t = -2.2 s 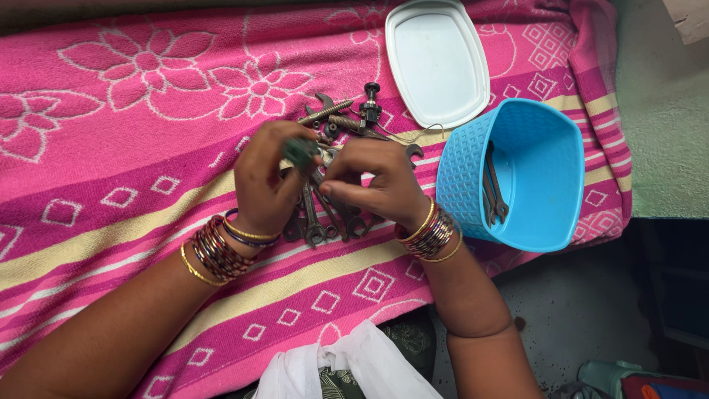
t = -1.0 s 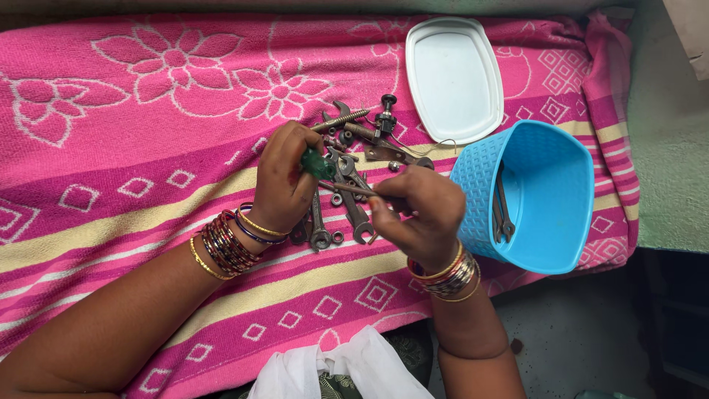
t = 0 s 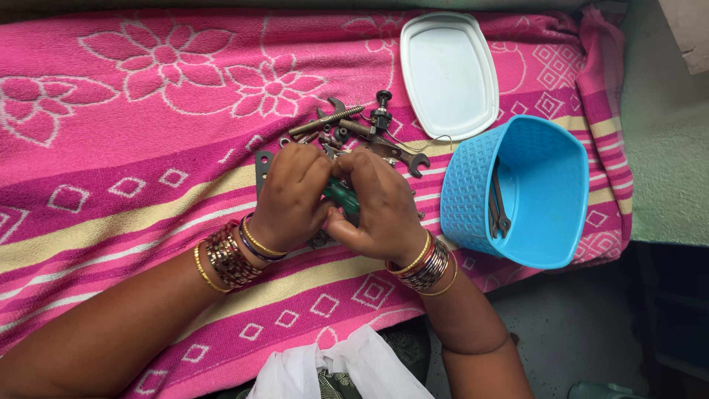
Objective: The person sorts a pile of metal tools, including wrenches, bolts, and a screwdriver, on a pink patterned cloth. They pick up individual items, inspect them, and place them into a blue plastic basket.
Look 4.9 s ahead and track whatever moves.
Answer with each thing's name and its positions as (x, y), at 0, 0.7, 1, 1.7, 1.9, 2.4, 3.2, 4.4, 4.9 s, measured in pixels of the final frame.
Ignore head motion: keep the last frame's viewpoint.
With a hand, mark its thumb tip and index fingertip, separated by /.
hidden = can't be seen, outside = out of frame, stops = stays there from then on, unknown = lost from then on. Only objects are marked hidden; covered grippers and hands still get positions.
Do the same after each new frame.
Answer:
green-handled screwdriver: (341, 196) (331, 156) (334, 159) (344, 156) (342, 150) stops
left hand: (333, 200)/(333, 166) (342, 171)/(333, 162) (337, 170)/(339, 169) (325, 175)/(345, 143) (329, 174)/(327, 136) (327, 167)/(321, 138) stops
right hand: (333, 208)/(341, 166) (360, 177)/(357, 164) (369, 164)/(368, 142) (369, 156)/(371, 130) (382, 148)/(386, 126) (389, 141)/(388, 126) (391, 134)/(387, 142) (411, 129)/(409, 119) (390, 135)/(387, 124)

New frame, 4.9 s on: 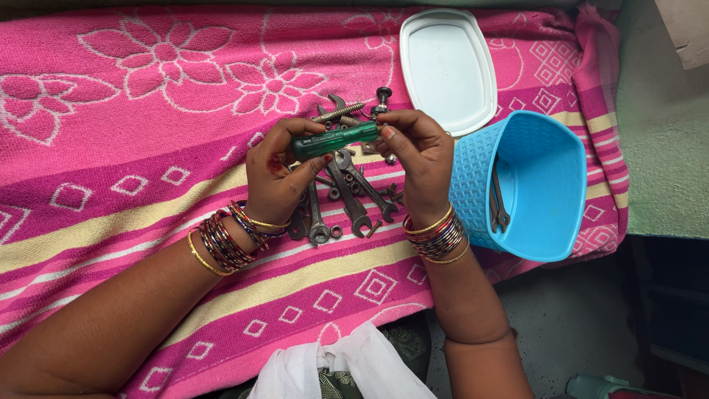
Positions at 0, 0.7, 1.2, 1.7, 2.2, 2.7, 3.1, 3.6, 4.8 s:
green-handled screwdriver: (337, 140) (337, 138) (335, 138) (337, 138) (333, 139) (327, 140) (340, 147) (376, 116) (508, 193)
left hand: (328, 157)/(318, 129) (330, 158)/(320, 130) (328, 156)/(318, 127) (329, 156)/(319, 129) (327, 155)/(316, 129) (321, 150)/(310, 132) (337, 170)/(333, 134) (357, 192)/(351, 138) (347, 215)/(367, 200)
right hand: (387, 128)/(383, 117) (406, 119)/(402, 108) (382, 128)/(378, 116) (388, 125)/(393, 119) (377, 130)/(380, 122) (371, 140)/(372, 121) (335, 170)/(324, 145) (365, 151)/(359, 132) (509, 216)/(534, 213)

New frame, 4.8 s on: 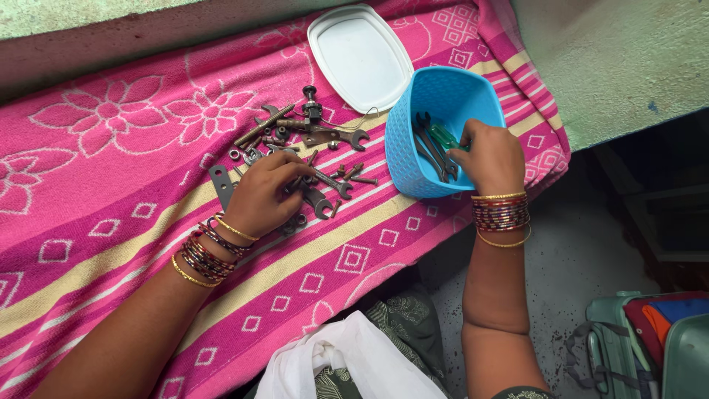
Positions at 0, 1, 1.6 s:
green-handled screwdriver: (443, 137) (428, 148) (428, 148)
left hand: (299, 193)/(311, 174) (298, 193)/(310, 175) (282, 174)/(288, 161)
right hand: (450, 155)/(468, 145) outside/(523, 396) (419, 270)/(404, 273)

